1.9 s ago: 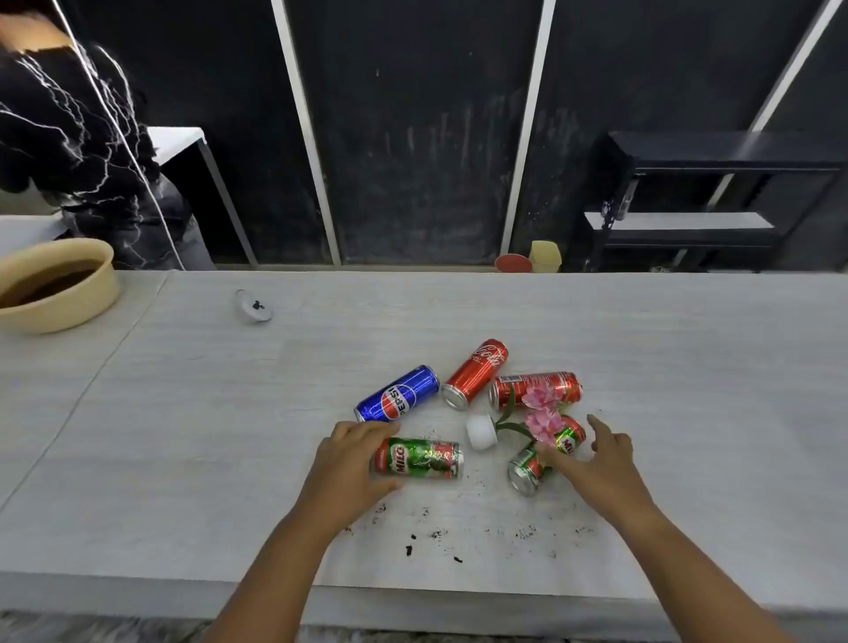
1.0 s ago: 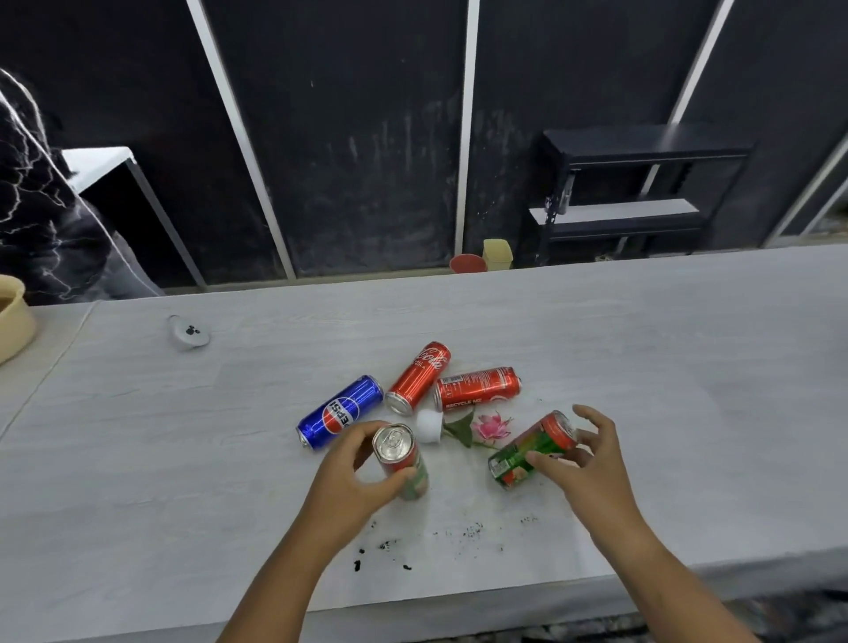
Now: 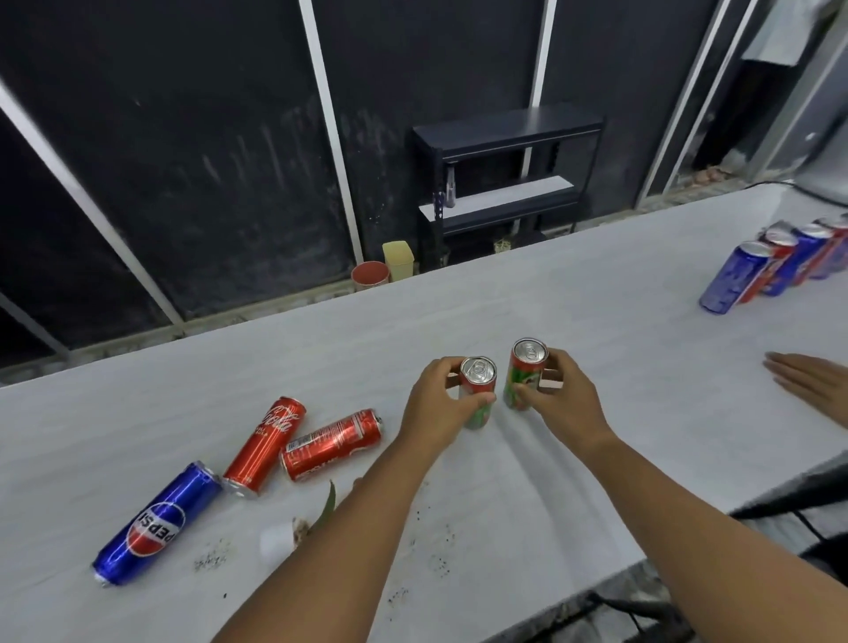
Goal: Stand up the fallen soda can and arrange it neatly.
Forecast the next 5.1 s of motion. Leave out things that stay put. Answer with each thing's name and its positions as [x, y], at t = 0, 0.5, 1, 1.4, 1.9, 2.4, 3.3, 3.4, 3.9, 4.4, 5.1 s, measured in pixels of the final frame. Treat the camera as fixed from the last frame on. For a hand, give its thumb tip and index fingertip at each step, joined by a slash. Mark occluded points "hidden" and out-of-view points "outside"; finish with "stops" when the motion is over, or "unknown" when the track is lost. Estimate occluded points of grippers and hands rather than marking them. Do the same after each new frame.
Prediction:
red Coca-Cola can: [264, 445] [264, 445] [264, 445] [264, 445] [271, 434] [273, 431] [295, 436] [302, 432] [452, 420] [495, 422] [503, 419]
red Coca-Cola can: [331, 444] [331, 444] [331, 444] [331, 444] [327, 452] [325, 444] [361, 425] [373, 421] [524, 409] [556, 404] [551, 401]
left hand: [493, 397]/[471, 364] [498, 381]/[474, 352] [429, 422]/[411, 396] [320, 416]/[314, 399] [291, 427]/[267, 396] [289, 424]/[262, 383] [312, 454]/[283, 421] [320, 452]/[290, 417] [473, 445]/[444, 403] [515, 451]/[485, 407] [494, 469]/[464, 416]
right hand: [520, 393]/[534, 360] [510, 384]/[529, 354] [508, 435]/[526, 404] [399, 459]/[406, 422] [361, 463]/[361, 411] [355, 461]/[364, 419] [351, 449]/[369, 404] [362, 443]/[382, 401] [507, 429]/[532, 394] [540, 426]/[562, 392] [533, 450]/[572, 404]

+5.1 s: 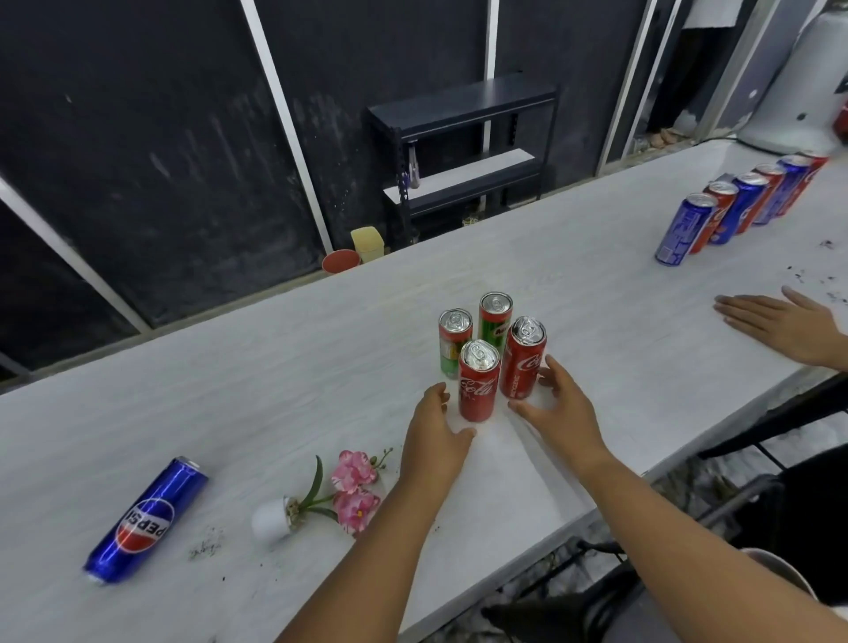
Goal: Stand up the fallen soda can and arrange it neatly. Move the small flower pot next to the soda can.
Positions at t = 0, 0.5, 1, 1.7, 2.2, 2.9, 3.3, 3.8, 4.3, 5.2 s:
blue Pepsi can: [146, 520] [146, 520] [153, 512] [140, 517] [184, 497] [468, 438] [547, 424] [555, 416] stops
left hand: [474, 428]/[442, 383] [270, 441]/[249, 405] [145, 548]/[102, 514] [126, 554]/[85, 514] [161, 541]/[122, 467] [363, 491]/[363, 456] [481, 477]/[472, 439] [495, 487]/[477, 446] [529, 516]/[523, 479] [329, 526]/[309, 461]
right hand: [509, 407]/[542, 360] [497, 455]/[512, 421] [331, 485]/[343, 446] [172, 540]/[175, 476] [159, 542]/[179, 477] [439, 479]/[467, 438] [515, 452]/[549, 423] [523, 444]/[558, 416] [605, 496]/[636, 460] [565, 560]/[584, 524]

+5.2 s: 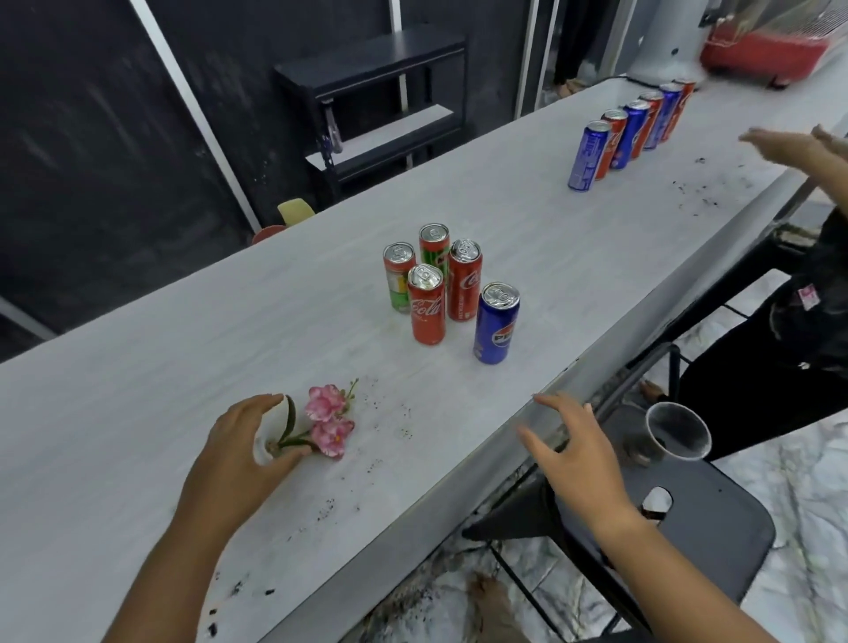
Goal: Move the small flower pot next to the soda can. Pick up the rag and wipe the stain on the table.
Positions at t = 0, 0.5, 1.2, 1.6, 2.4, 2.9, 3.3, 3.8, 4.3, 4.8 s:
small white pot with pink flowers: [302, 436] [302, 436] [279, 423] [316, 356] [358, 291] stops
brown rag: [645, 567] [645, 567] [645, 567] [645, 567] [645, 567] [645, 567] [645, 567] [645, 567] [645, 567] [659, 581]
left hand: [310, 447]/[280, 397] [285, 472]/[259, 421] [281, 448]/[269, 423] [320, 379]/[305, 368] [375, 307]/[356, 291] [362, 376]/[351, 355] [412, 393]/[406, 370] [634, 451]/[636, 425] [655, 542]/[654, 505] [633, 573]/[636, 541]
right hand: [520, 430]/[531, 400] [411, 437]/[419, 401] [370, 430]/[375, 398] [414, 396]/[421, 376] [412, 400]/[419, 380] [416, 399]/[420, 379] [457, 410]/[466, 389] [633, 461]/[646, 439] [704, 562]/[723, 544] [672, 612]/[680, 589]

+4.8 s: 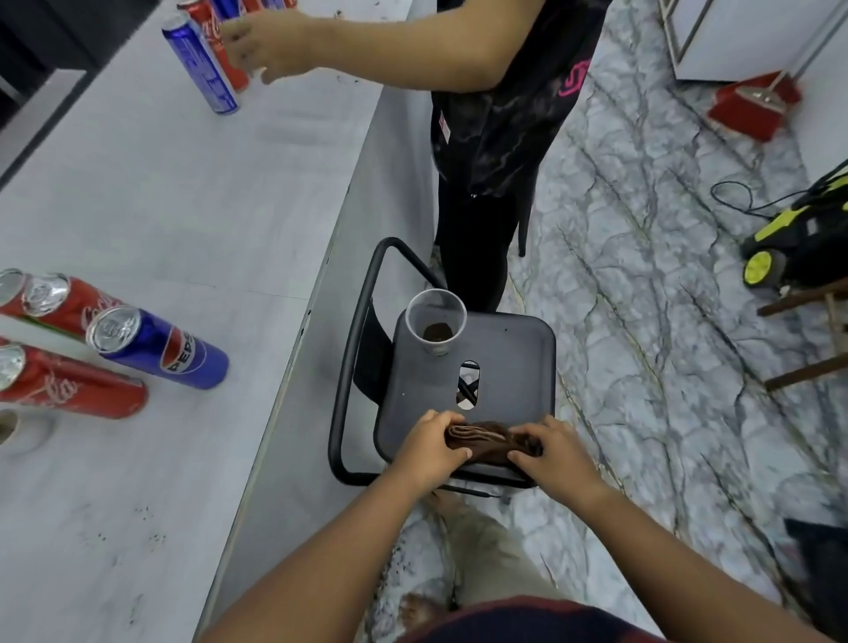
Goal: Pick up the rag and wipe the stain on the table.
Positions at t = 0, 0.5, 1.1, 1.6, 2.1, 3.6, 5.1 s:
brown rag: [489, 443] [490, 440] [414, 424] [172, 558] outside outside outside
left hand: [470, 452]/[464, 421] [468, 437]/[461, 427] [395, 421]/[388, 407] [159, 564]/[160, 547] outside outside outside
right hand: [510, 456]/[509, 431] [514, 441]/[513, 432] [454, 409]/[446, 389] [220, 505]/[195, 499] outside outside outside

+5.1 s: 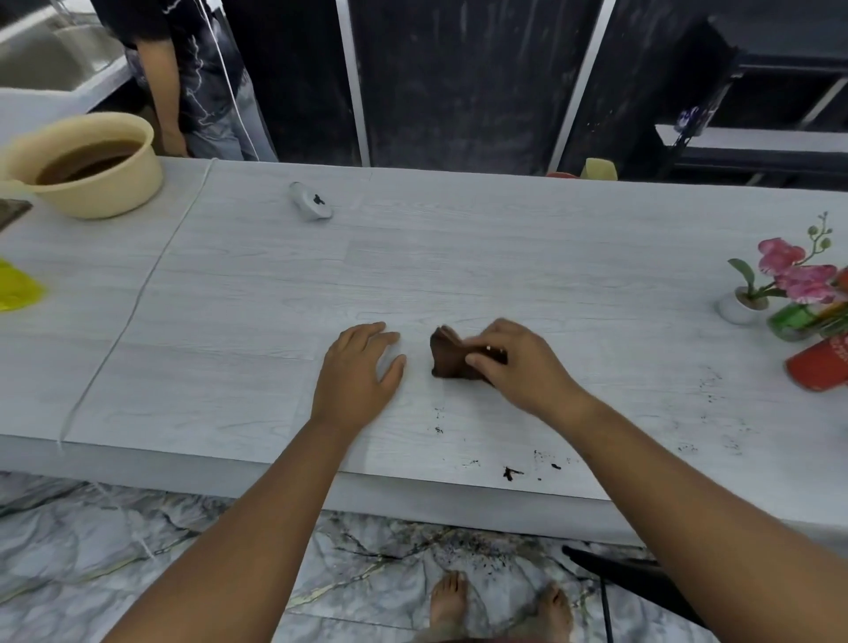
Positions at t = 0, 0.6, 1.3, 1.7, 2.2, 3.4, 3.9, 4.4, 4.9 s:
brown rag: [460, 354] [440, 453] [446, 386] [563, 374] [746, 372] [603, 345] [637, 355] [601, 380] [602, 392]
left hand: [398, 359]/[393, 337] [383, 376]/[377, 341] [384, 374]/[378, 340] [386, 375]/[379, 344] [409, 377]/[393, 348] stops
right hand: [473, 359]/[464, 347] [452, 462]/[439, 444] [460, 397]/[449, 381] [573, 380]/[567, 366] [753, 385]/[756, 376] [613, 357]/[610, 357] [643, 366]/[642, 361] [609, 372]/[608, 360] [608, 394]/[606, 388]

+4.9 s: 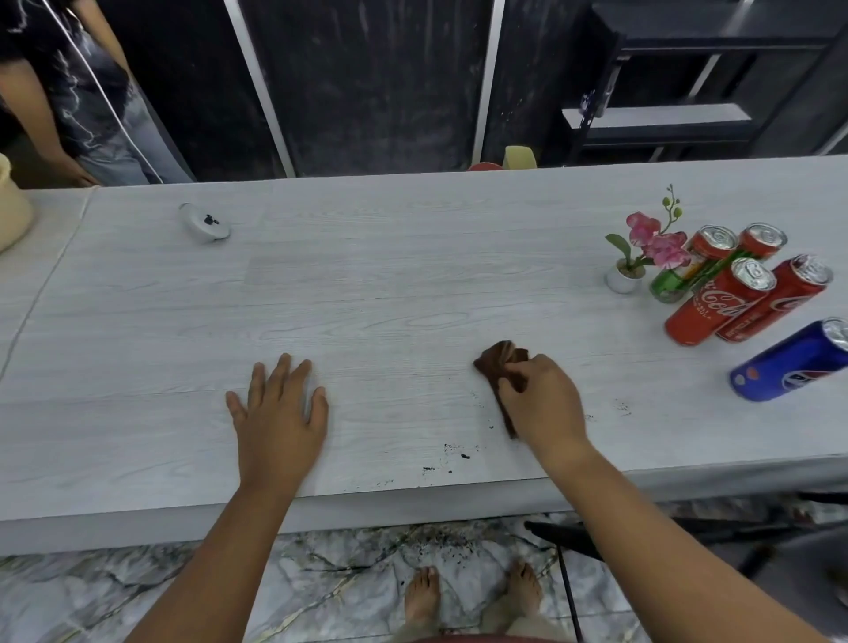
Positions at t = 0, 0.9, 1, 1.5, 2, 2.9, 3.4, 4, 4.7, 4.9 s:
brown rag: [504, 377] [592, 405] [559, 407] [545, 404] [472, 419] [485, 382] [438, 362] [434, 468] [390, 440] [386, 484]
left hand: [316, 393]/[302, 366] [317, 394]/[301, 366] [317, 394]/[301, 366] [314, 392]/[299, 365] [314, 394]/[299, 366] [316, 397]/[301, 368] [293, 418]/[287, 386] stops
right hand: [508, 378]/[508, 372] [595, 408]/[596, 398] [561, 409]/[563, 400] [550, 398]/[554, 391] [479, 418]/[480, 406] [488, 386]/[487, 377] [454, 375]/[443, 363] [451, 483]/[436, 469] [408, 457]/[397, 439] [402, 498]/[387, 481]

